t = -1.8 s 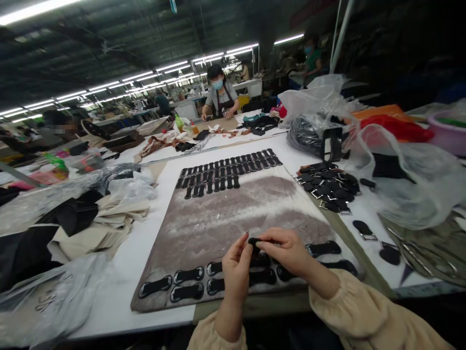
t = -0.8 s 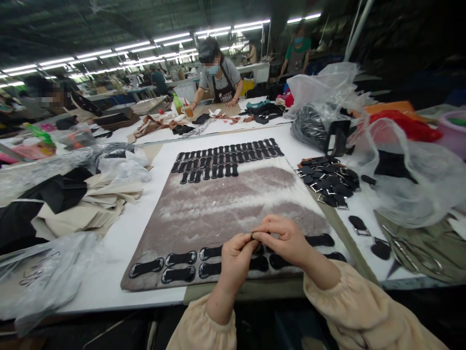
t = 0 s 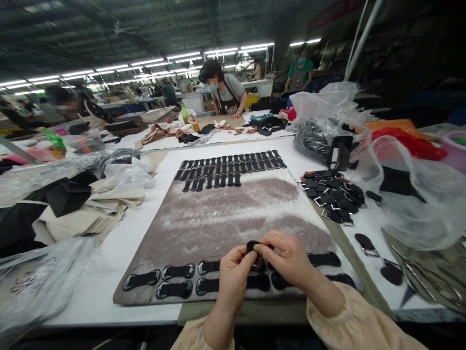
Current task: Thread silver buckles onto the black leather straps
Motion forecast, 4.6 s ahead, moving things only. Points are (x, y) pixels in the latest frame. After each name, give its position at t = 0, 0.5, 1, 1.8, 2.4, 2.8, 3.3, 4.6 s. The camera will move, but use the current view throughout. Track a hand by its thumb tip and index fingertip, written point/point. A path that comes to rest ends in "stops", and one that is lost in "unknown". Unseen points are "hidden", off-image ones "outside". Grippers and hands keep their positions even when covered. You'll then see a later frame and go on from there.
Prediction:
black leather strap with silver buckle: (254, 250) (253, 253) (254, 251) (257, 254) (254, 253) (262, 262) (262, 262) (258, 253)
left hand: (257, 250)/(258, 249) (249, 247)/(249, 247) (249, 246)/(249, 241) (258, 255)/(261, 261) (254, 250)/(258, 253) (262, 262)/(265, 269) (261, 262)/(265, 268) (260, 256)/(263, 265)
right hand: (259, 244)/(260, 252) (258, 241)/(261, 255) (256, 243)/(269, 258) (261, 258)/(247, 238) (261, 248)/(249, 235) (261, 251)/(257, 254) (261, 261)/(252, 255) (261, 241)/(266, 256)

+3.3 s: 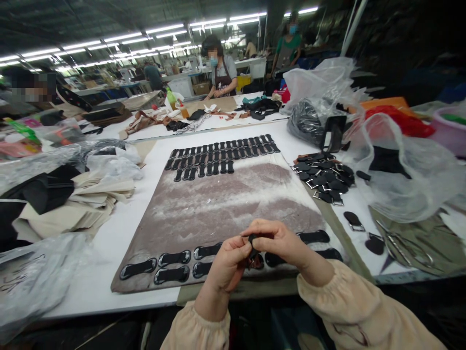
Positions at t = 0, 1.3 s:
right hand: (253, 242)/(244, 238) (253, 224)/(258, 238)

